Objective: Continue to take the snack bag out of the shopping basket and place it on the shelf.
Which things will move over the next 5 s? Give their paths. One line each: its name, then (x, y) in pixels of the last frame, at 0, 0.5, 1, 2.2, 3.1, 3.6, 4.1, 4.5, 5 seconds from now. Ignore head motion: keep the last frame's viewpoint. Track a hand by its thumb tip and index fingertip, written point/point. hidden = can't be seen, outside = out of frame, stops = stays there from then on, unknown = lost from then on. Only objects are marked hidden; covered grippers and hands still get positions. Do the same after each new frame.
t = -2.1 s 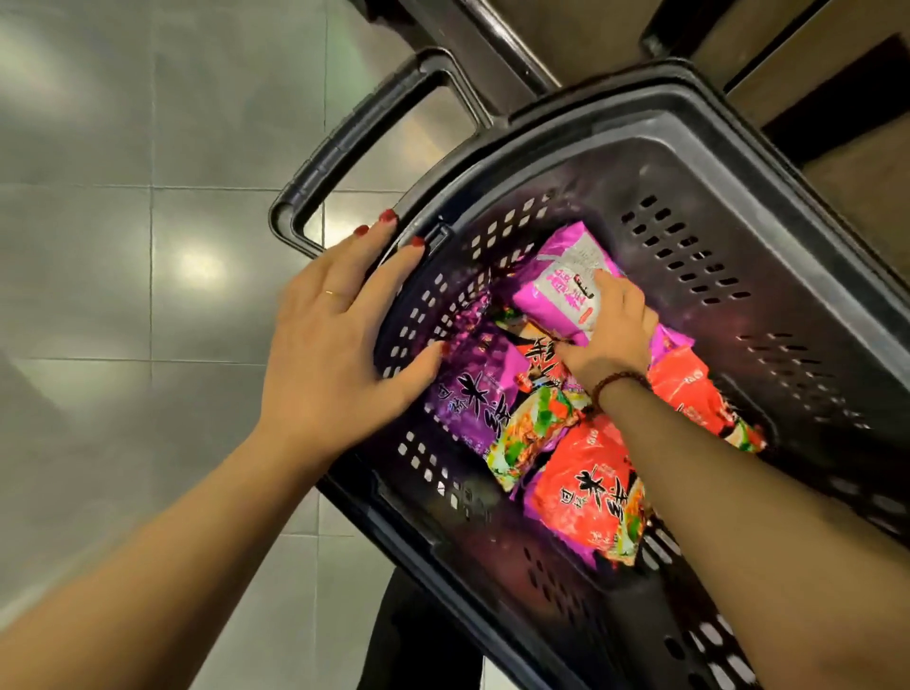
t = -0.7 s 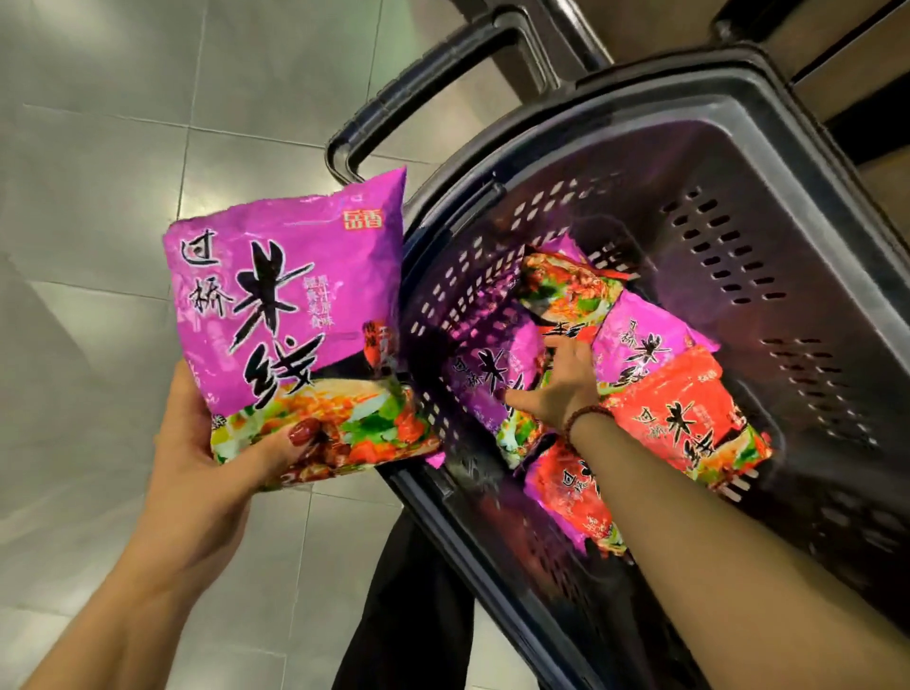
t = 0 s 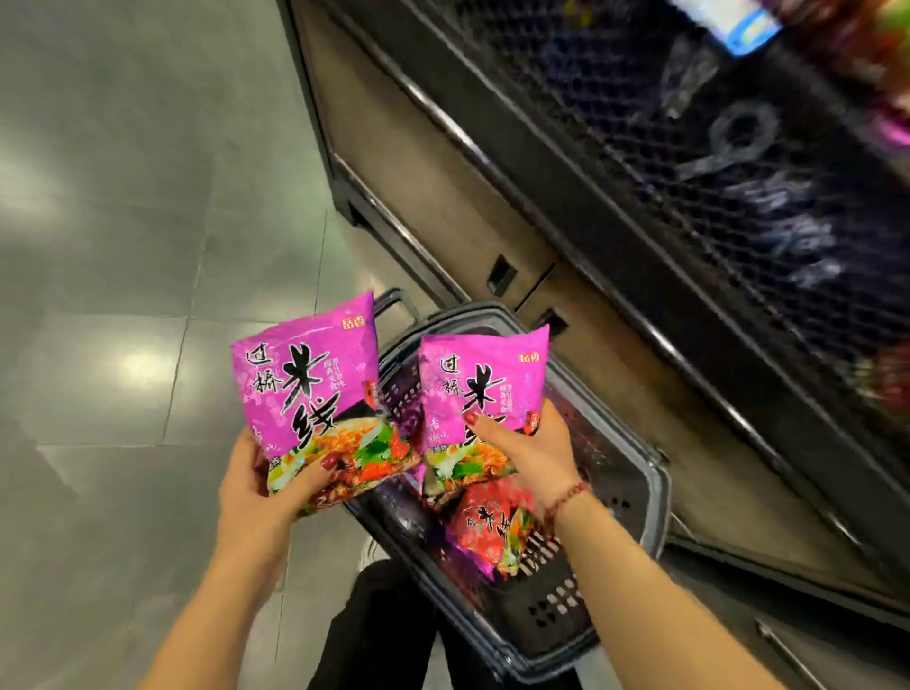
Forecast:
purple rice noodle bag: (318, 405) (453, 84) hidden outside outside outside outside stops
purple rice noodle bag: (481, 405) outside outside outside outside outside outside outside outside
left hand: (332, 464)/(293, 418) (432, 334)/(361, 133) unknown
right hand: (466, 424)/(489, 397) outside outside outside outside outside outside outside (628, 478)/(659, 406)

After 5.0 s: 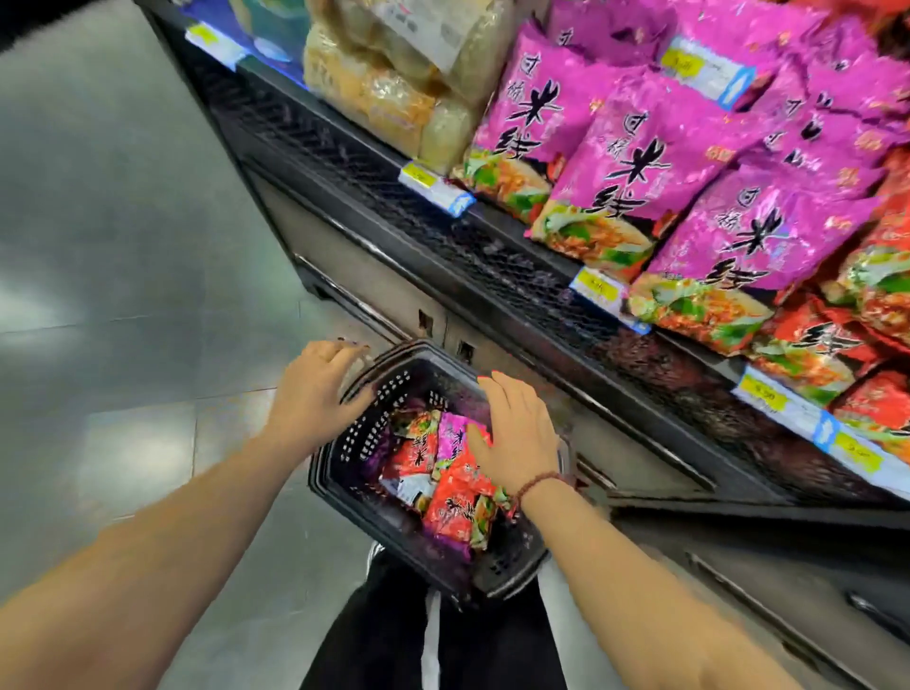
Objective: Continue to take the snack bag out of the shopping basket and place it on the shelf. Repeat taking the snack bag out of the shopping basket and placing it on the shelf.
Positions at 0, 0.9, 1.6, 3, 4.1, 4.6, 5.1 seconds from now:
red rice noodle bag: (473, 462) (475, 463) (462, 471) (347, 446) (453, 371) (828, 267) outside
red rice noodle bag: (415, 444) (415, 444) (415, 444) (420, 433) (599, 407) outside outside
left hand: (373, 386)/(365, 360) (381, 487)/(374, 471) (386, 487)/(377, 480) (358, 454)/(341, 447) (474, 428)/(444, 374) outside/(789, 230) outside
right hand: (472, 432)/(485, 387) (468, 471)/(486, 453) (462, 466)/(466, 464) (413, 439)/(425, 422) (615, 446)/(614, 421) outside outside

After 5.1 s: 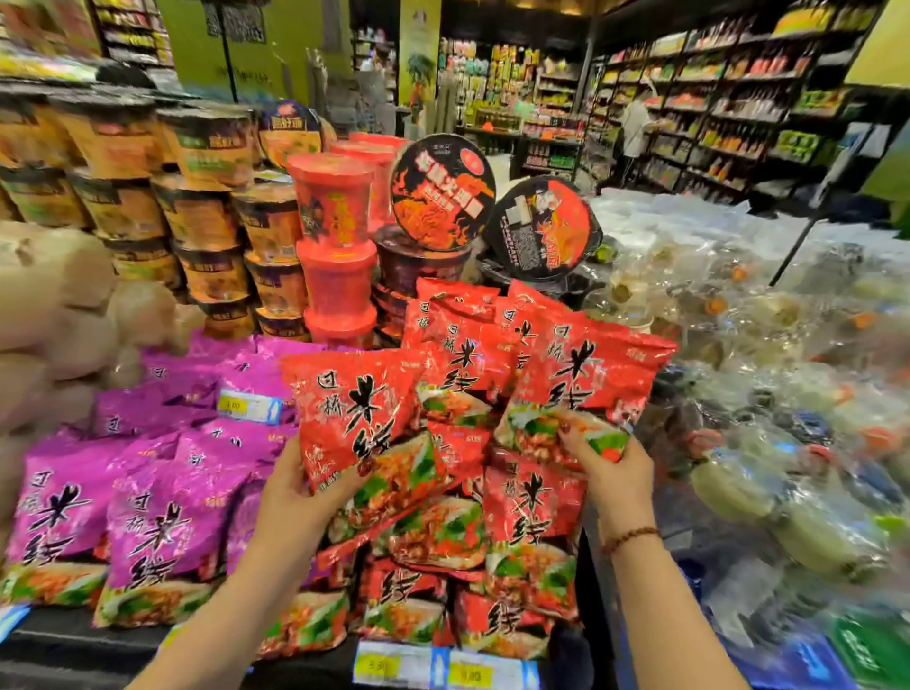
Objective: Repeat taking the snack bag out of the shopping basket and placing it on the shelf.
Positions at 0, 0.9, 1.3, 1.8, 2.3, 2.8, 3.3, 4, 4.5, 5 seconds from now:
red rice noodle bag: (367, 441) (393, 394) (378, 389) (376, 391) (364, 394) (439, 352) (446, 366) stops
red rice noodle bag: (580, 387) (538, 382) (529, 370) (542, 381) stops
left hand: (360, 477)/(341, 430) (388, 426)/(370, 387) (377, 418)/(358, 385) (367, 421)/(353, 387) (359, 423)/(342, 392) (429, 386)/(406, 344) (429, 401)/(408, 333) (427, 421)/(444, 341) (357, 435)/(360, 391) outside
right hand: (556, 430)/(580, 424) (496, 422)/(533, 350) (489, 410)/(493, 349) (445, 411)/(435, 361) (419, 395)/(405, 353) (451, 400)/(481, 325) (450, 399)/(468, 339) (439, 419)/(457, 342) (414, 451)/(424, 390) outside/(108, 683)

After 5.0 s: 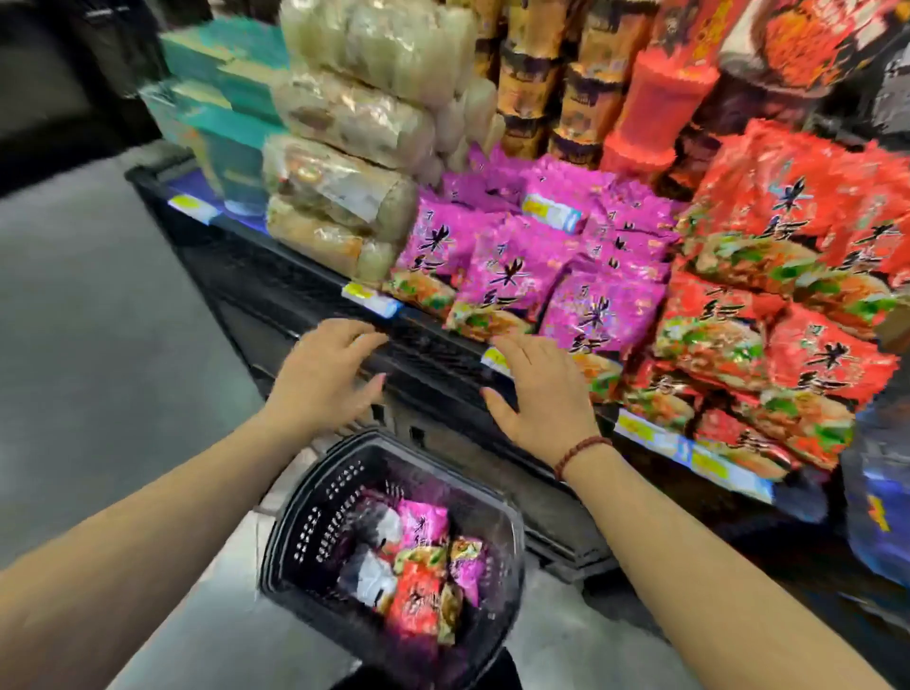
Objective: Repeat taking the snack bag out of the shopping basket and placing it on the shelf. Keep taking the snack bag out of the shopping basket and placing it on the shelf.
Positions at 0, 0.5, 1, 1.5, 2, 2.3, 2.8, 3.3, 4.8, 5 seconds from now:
red rice noodle bag: (424, 605) (424, 605) (424, 605) (422, 605) (351, 533) (282, 553) (253, 603) (249, 601) (459, 415) (554, 398)
red rice noodle bag: (370, 579) (370, 579) (370, 579) (370, 579) (370, 579) (370, 579) (361, 576) (367, 566) (574, 422) (674, 419)
left hand: (381, 379)/(377, 349) (298, 533)/(282, 510) (327, 570)/(311, 555) (324, 573)/(311, 559) (330, 556)/(317, 541) (281, 566)/(265, 559) (258, 611)/(237, 605) (258, 601)/(239, 605) (473, 442)/(443, 412) (575, 413)/(532, 382)
right hand: (486, 388)/(497, 347) (399, 513)/(402, 481) (416, 586)/(419, 562) (423, 593)/(428, 591) (367, 523)/(368, 520) (310, 527)/(312, 527) (358, 585)/(367, 567) (371, 589)/(369, 556) (586, 419)/(590, 394) (674, 423)/(685, 391)

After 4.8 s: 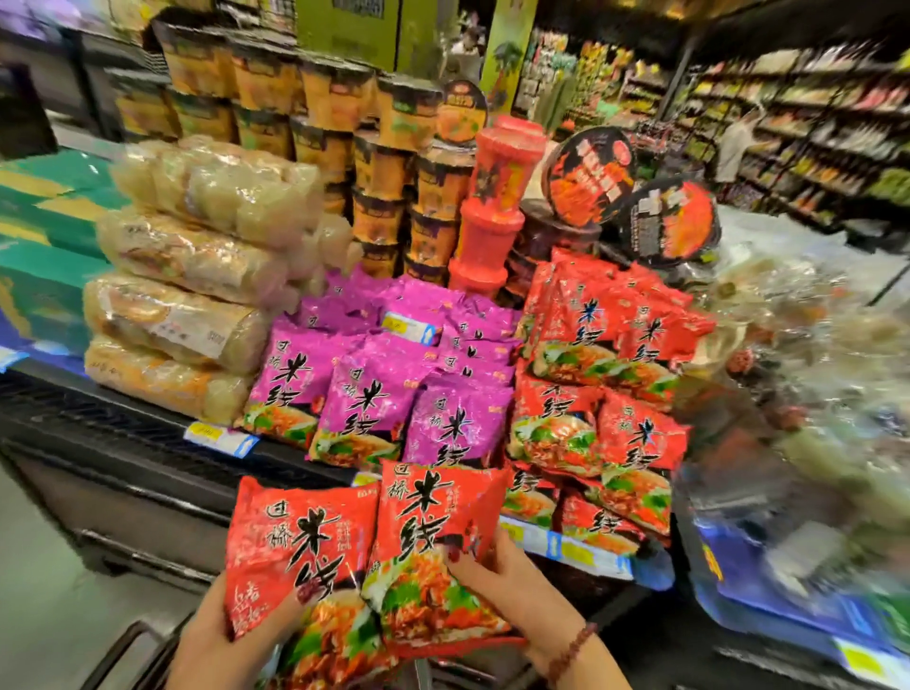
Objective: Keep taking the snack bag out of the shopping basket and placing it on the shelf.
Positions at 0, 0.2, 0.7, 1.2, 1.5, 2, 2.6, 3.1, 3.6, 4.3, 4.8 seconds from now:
red rice noodle bag: (310, 576) (415, 531) (520, 444) (529, 428) (535, 430) (531, 435) (538, 442) (552, 428) (671, 380) (671, 392) (670, 393)
red rice noodle bag: (434, 555) (524, 528) (688, 405) (655, 357) (655, 352) (650, 355) (675, 349) stops
left hand: (327, 607)/(294, 575) (434, 545)/(392, 516) (516, 455)/(494, 432) (516, 438)/(505, 416) (529, 438)/(507, 418) (531, 443)/(503, 423) (542, 451)/(507, 432) (543, 434)/(526, 412) (650, 394)/(615, 324) (633, 443)/(668, 373) (631, 440)/(664, 374)
right hand: (443, 551)/(449, 517) (524, 534)/(534, 494) (696, 431)/(706, 410) (668, 372)/(712, 341) (628, 388)/(656, 342) (619, 394)/(651, 342) (607, 485)/(609, 448) (620, 478)/(620, 441) (666, 417)/(729, 374) (645, 430)/(688, 385) (646, 431)/(675, 388)

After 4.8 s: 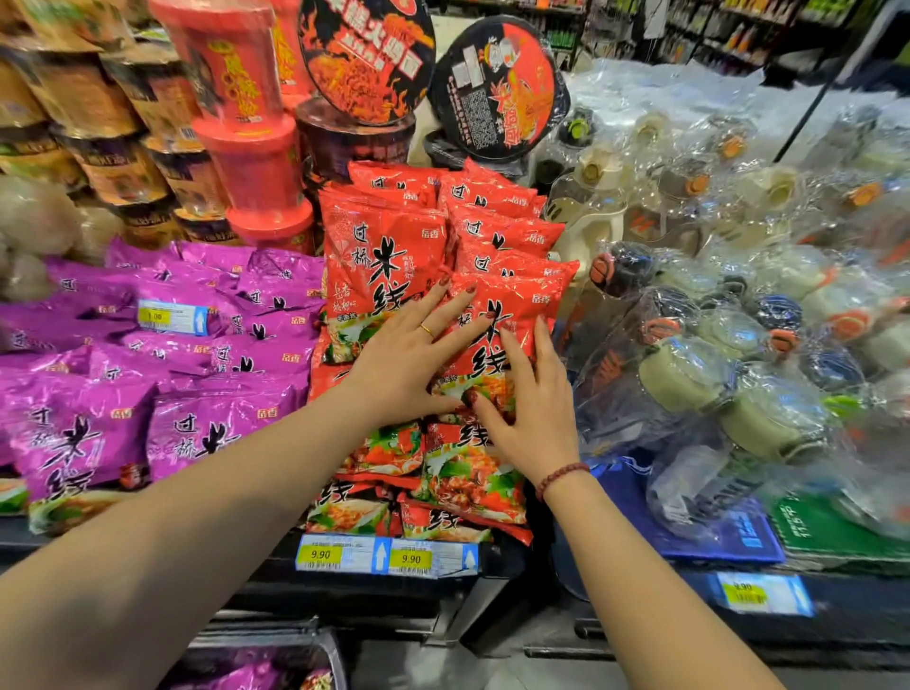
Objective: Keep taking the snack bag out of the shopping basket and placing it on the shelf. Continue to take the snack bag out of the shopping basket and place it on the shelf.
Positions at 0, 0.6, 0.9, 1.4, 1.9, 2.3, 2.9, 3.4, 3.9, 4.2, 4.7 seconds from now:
left hand: (461, 405)/(485, 314) (275, 456)/(283, 395) outside/(23, 551) outside outside outside outside outside outside outside outside
right hand: (476, 391)/(505, 328) (398, 454)/(421, 395) (155, 587)/(191, 502) outside/(44, 678) outside outside/(244, 688) outside outside outside outside outside

